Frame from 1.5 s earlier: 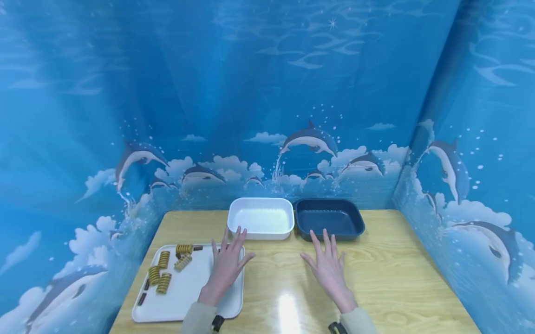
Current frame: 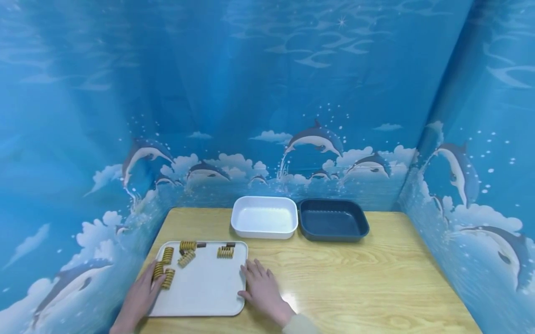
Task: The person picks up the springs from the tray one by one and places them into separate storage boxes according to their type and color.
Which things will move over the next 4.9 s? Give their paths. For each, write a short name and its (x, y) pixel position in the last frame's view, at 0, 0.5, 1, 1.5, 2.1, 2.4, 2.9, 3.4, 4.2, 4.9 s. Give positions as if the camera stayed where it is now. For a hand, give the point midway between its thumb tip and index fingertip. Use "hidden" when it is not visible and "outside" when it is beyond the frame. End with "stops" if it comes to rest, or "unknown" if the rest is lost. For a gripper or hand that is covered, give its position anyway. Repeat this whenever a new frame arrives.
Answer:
white tray: (199, 277) (199, 277) (207, 277) (213, 278) (217, 280) (224, 280) (234, 281) (243, 281) (251, 281) (263, 280)
left hand: (157, 268) (157, 269) (164, 271) (165, 272) (168, 274) (176, 276) (186, 277) (196, 276) (205, 274) (215, 272)
right hand: (240, 280) (241, 284) (250, 282) unknown

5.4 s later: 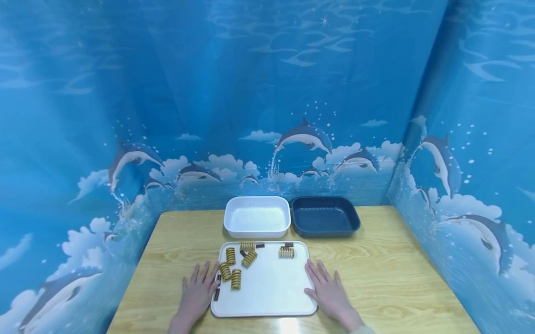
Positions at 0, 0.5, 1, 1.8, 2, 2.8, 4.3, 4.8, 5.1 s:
white tray: (264, 278) (272, 277) (280, 277) (289, 278) stops
left hand: (216, 273) (224, 272) (232, 272) (242, 273) unknown
right hand: (305, 278) (313, 278) (320, 276) (329, 276) unknown

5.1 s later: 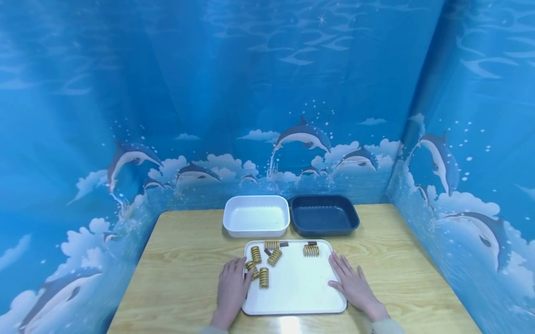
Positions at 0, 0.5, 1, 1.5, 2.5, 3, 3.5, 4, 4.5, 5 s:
large yellow spring: (252, 269) (251, 269) (256, 268) (257, 262) (254, 241) (248, 217) (252, 218) (254, 221) stops
left hand: (248, 264) (253, 268) (258, 267) (261, 262) (257, 241) (252, 219) (254, 219) (254, 224) (254, 211) (253, 219)

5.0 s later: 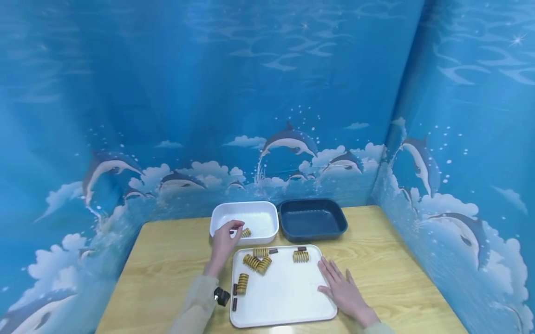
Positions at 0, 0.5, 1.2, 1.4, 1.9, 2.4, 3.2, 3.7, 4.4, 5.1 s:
large yellow spring: (242, 284) (242, 284) (242, 284) (243, 289) (249, 287) (252, 289) (248, 274) (246, 266) (238, 247) (230, 221)
left hand: (241, 226) (240, 243) (240, 267) (241, 273) (251, 281) (253, 286) (250, 271) (248, 263) (241, 246) (232, 222)

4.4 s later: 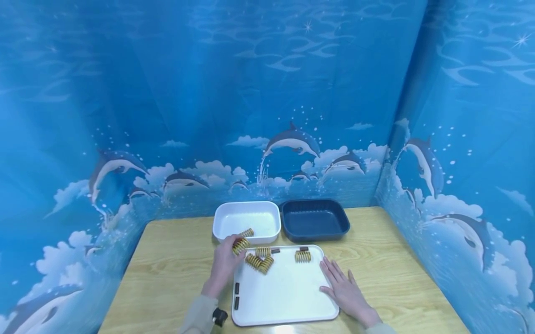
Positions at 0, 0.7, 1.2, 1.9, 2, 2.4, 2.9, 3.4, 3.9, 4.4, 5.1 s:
large yellow spring: (240, 246) (232, 221) (234, 223) (236, 228) stops
small brown spring: (237, 289) (237, 289) (237, 289) (237, 289) (237, 289) (237, 289) (237, 289) (237, 289) (237, 289) (239, 287) (251, 275)
left hand: (243, 245) (234, 221) (234, 226) (236, 223) (237, 221) (241, 226) (242, 244) (240, 268) (237, 283) (243, 289) (256, 277)

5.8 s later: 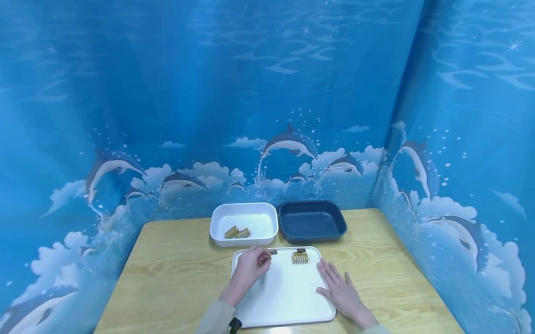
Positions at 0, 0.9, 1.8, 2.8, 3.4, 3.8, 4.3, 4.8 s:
small brown spring: (263, 258) (289, 219) hidden (298, 231) stops
left hand: (269, 259) (295, 221) (299, 228) (284, 223) (266, 245) (255, 258) (239, 280) (233, 297)

